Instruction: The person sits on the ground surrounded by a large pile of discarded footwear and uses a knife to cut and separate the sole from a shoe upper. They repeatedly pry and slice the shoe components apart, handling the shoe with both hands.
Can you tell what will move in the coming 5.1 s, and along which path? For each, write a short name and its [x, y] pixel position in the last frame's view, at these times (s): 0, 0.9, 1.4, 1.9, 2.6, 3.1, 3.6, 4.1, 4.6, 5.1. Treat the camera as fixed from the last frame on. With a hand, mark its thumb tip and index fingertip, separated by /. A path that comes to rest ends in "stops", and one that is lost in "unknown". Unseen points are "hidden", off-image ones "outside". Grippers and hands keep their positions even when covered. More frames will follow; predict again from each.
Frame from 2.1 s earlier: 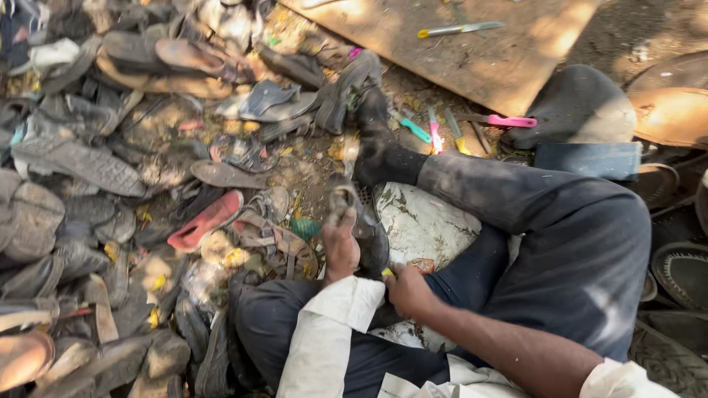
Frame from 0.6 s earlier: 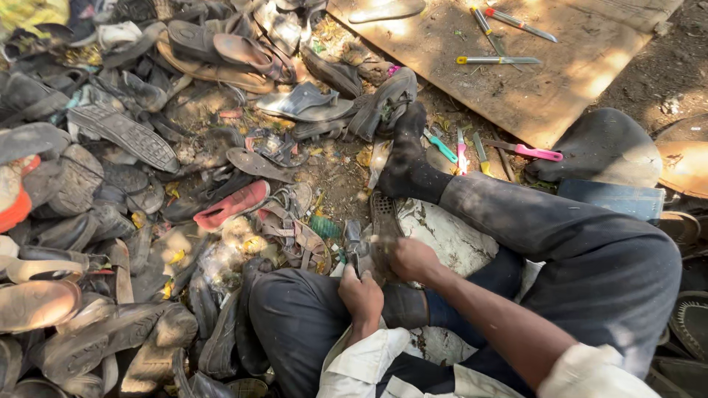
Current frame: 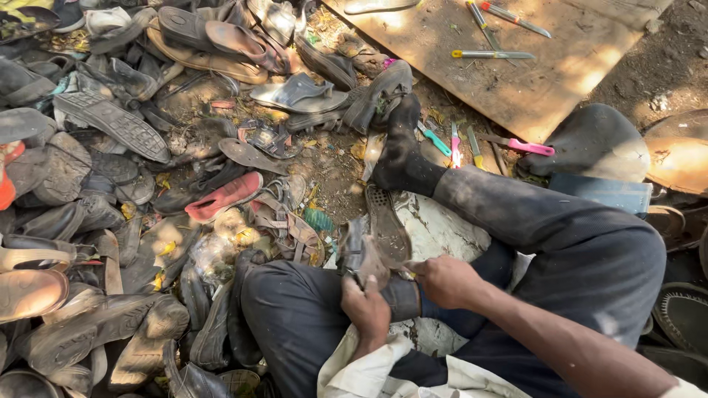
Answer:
yellow-handled knife: [402, 269] [501, 206] [431, 221] [537, 240] [446, 210] [451, 201] [453, 221] [431, 228] [413, 205] [400, 218]
brown grid-patterned shoe sole: [386, 224] [386, 224] [386, 224] [486, 204] hidden hidden hidden hidden hidden hidden
grey-brown shoe upper: [362, 254] [408, 243] hidden hidden hidden hidden hidden hidden hidden hidden
grey slide sandal sole: [299, 99] [299, 99] [299, 99] [299, 99] [299, 92] [363, 203] [368, 210] [373, 204] [381, 224] [380, 224]
blue sandal upper: [301, 90] [301, 90] [301, 90] [301, 90] [302, 85] [368, 201] [384, 221] [391, 219] [377, 211] [379, 211]
left hand: [368, 273]/[358, 266] [385, 211]/[381, 211] [356, 200]/[349, 199] [341, 217]/[337, 215] [334, 106]/[327, 102] [356, 246]/[361, 238] [396, 218]/[374, 200] [407, 220]/[386, 207] [375, 208]/[371, 192] [372, 209]/[368, 211]
right hand: [421, 278]/[402, 265] [526, 228]/[512, 214] [422, 240]/[429, 251] [453, 217]/[450, 223] [439, 225]/[445, 234] [441, 217]/[450, 230] [447, 234]/[460, 251] [428, 243]/[448, 262] [423, 213]/[420, 203] [407, 227]/[400, 216]

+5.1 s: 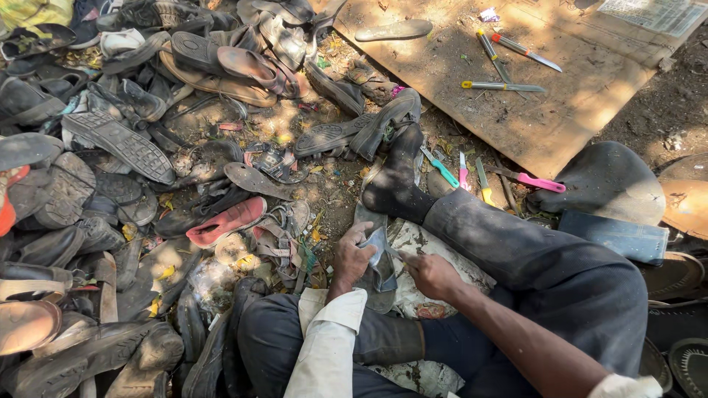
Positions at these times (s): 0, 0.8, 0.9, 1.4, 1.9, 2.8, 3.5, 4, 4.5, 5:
yellow-handled knife: [399, 255] [406, 302] [407, 307] [396, 297] [392, 292] [374, 240] [373, 262] [387, 270] [391, 315] [362, 272]
grey slide sandal sole: [377, 263] [380, 255] [380, 259] [378, 255] [379, 252] [382, 265] [385, 258] [389, 269] [390, 273] [378, 274]
blue sandal upper: [377, 250] [364, 250] [363, 254] [363, 252] [366, 256] [347, 252] [348, 250] [352, 257] [356, 277] [339, 275]
left hand: [370, 245]/[366, 246] [358, 242]/[360, 225] [358, 240]/[361, 223] [356, 237]/[358, 223] [355, 235]/[360, 224] [341, 244]/[335, 248] [341, 243]/[337, 237] [350, 262]/[334, 252] [359, 280]/[344, 283] [347, 282]/[326, 287]
right hand: [406, 265]/[399, 253] [418, 313]/[407, 295] [415, 313]/[408, 298] [405, 304]/[397, 290] [399, 299]/[392, 288] [378, 262]/[380, 261] [383, 268]/[375, 254] [399, 285]/[391, 274] [403, 323]/[398, 324] [373, 275]/[361, 264]

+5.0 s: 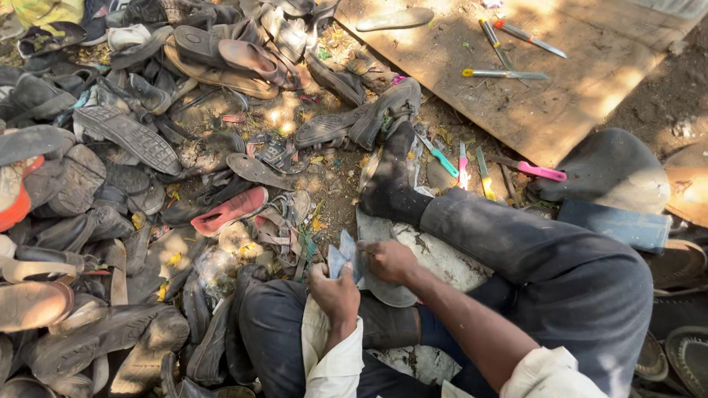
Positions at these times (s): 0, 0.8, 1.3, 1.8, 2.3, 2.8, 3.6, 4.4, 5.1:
yellow-handled knife: [366, 253] [452, 233] [426, 251] [432, 260] [438, 268] [439, 244] [445, 250] [460, 241] [457, 255]
grey slide sandal sole: [383, 256] [410, 263] [398, 257] hidden hidden hidden hidden hidden hidden
blue sandal upper: [343, 254] [324, 4] hidden hidden hidden hidden hidden hidden hidden
dark sandal sole: [207, 200] [207, 200] [207, 200] [207, 200] [201, 192] [225, 150] [352, 241] [364, 263] [365, 235]
black sandal upper: hidden hidden hidden [221, 181] [214, 189] [232, 143] [356, 242] [367, 269] [363, 243]
red slip-on shoe: [230, 210] [230, 210] [230, 210] [230, 210] [230, 210] [246, 185] [245, 212] stops
left hand: [351, 262]/[331, 266] [357, 146]/[340, 134] [319, 235]/[317, 232] [339, 217]/[335, 214] [228, 196]/[220, 193] [236, 186]/[237, 181] [344, 251]/[342, 250] [332, 108]/[301, 108] [362, 256]/[341, 232]
right hand: [376, 257]/[366, 246] [449, 253]/[455, 241] [414, 286]/[426, 284] [391, 176]/[382, 187] [429, 282]/[438, 283] [433, 263]/[445, 275] [442, 273]/[454, 277] [455, 262]/[467, 272] [451, 275]/[464, 284]

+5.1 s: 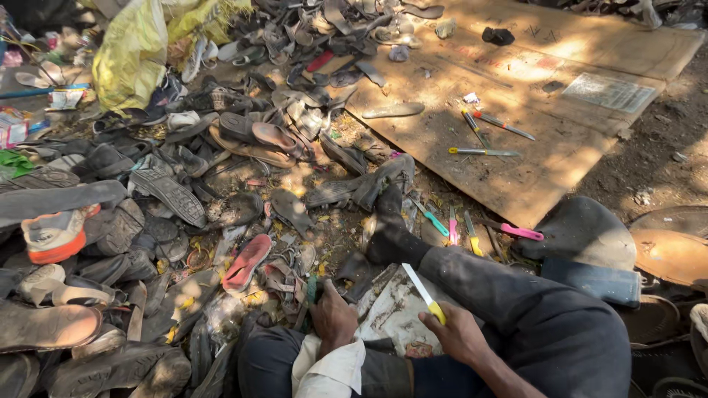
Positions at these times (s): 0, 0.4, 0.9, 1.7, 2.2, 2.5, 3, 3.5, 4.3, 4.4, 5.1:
yellow-handled knife: [426, 296] [419, 315] [366, 275] [374, 305] [366, 317] [376, 316] [411, 328] [413, 326] [411, 326] [415, 325] [384, 315]
dark sandal sole: [347, 279] [346, 274] [347, 270] [354, 269] [350, 277] [361, 281] [383, 280] [386, 279] [392, 280] [391, 283] [372, 279]
black sandal upper: [345, 285] [341, 276] [344, 274] [345, 276] [346, 279] [366, 289] [390, 287] [401, 287] [407, 288] [408, 288] [374, 274]
left hand: [346, 300]/[328, 277] [350, 288]/[346, 265] [352, 285]/[345, 270] [350, 280]/[343, 267] [355, 284]/[341, 270] [374, 303]/[365, 301] [404, 294]/[399, 297] [403, 282]/[405, 284] [397, 302]/[398, 301] [399, 304]/[395, 308] [373, 281]/[367, 280]
right hand: [421, 313]/[434, 324] [418, 316]/[426, 332] [369, 280]/[372, 285] [377, 306]/[373, 306] [370, 327]/[369, 321] [374, 321]/[377, 330] [412, 342]/[420, 344] [410, 350]/[418, 345] [407, 330]/[413, 332] [410, 328]/[416, 331] [388, 326]/[394, 328]

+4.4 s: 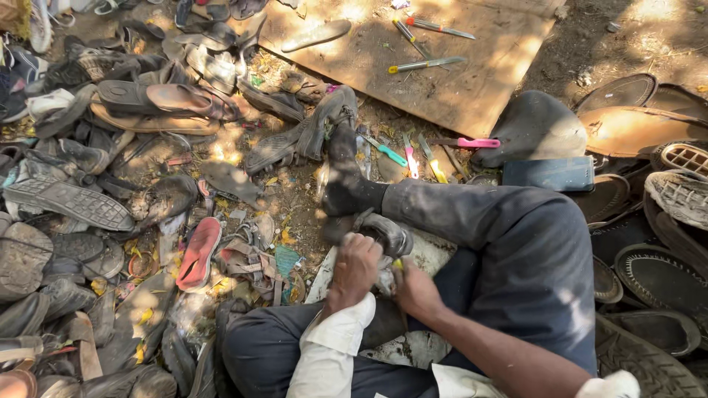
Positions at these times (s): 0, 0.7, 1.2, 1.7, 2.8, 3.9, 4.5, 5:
yellow-handled knife: [397, 264] [363, 262] [355, 266] [352, 272] [363, 268] [390, 307] [379, 292] [370, 293]
dark sandal sole: [365, 234] [343, 232] [323, 236] [314, 239] [333, 235] [347, 249] [354, 247] [359, 251]
black sandal upper: [384, 234] [343, 226] [319, 226] [308, 230] [329, 230] [342, 236] stops
left hand: [378, 252]/[375, 257] [343, 232]/[336, 232] [324, 232]/[324, 233] [313, 233]/[314, 233] [349, 256]/[342, 257] [357, 253]/[355, 253] [353, 245]/[360, 248] [346, 249]/[353, 253]
right hand: [393, 270]/[399, 270] [370, 271]/[376, 270] [359, 273]/[366, 274] [364, 282]/[372, 279] [367, 274]/[375, 283] [392, 317]/[395, 324] [376, 292]/[381, 317] [363, 293]/[365, 302]

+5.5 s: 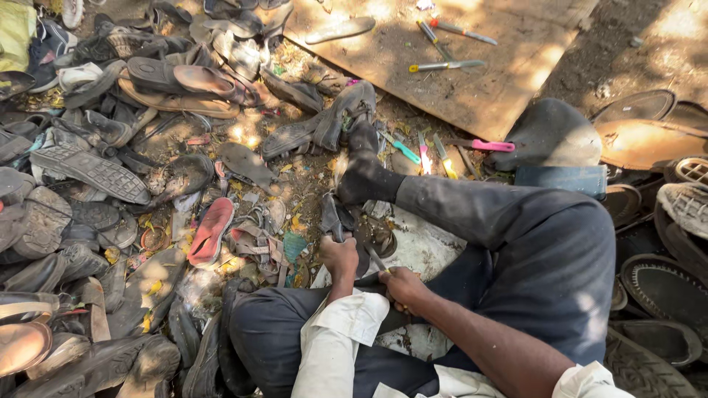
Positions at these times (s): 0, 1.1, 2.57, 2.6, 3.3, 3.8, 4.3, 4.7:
yellow-handled knife: [378, 263] [348, 229] [366, 222] [369, 219] [352, 191] [452, 182] [372, 249] [387, 227]
dark sandal sole: [371, 234] [344, 227] [358, 224] [358, 225] [360, 252] [364, 250] [353, 248] [357, 245]
black sandal upper: [334, 220] [314, 234] [316, 212] [317, 213] [323, 206] [323, 244] hidden hidden
left hand: [349, 236]/[338, 240] [335, 237]/[317, 242] [336, 230]/[314, 230] [336, 231]/[316, 231] [326, 229]/[314, 221] [331, 195]/[329, 184] [314, 191]/[301, 187] [294, 237]/[292, 237]
right hand: [382, 275]/[384, 288] [358, 240]/[358, 233] [379, 231]/[378, 223] [376, 228]/[376, 221] [359, 210]/[352, 188] [441, 199]/[440, 195] [381, 268]/[389, 260] [384, 254]/[385, 256]

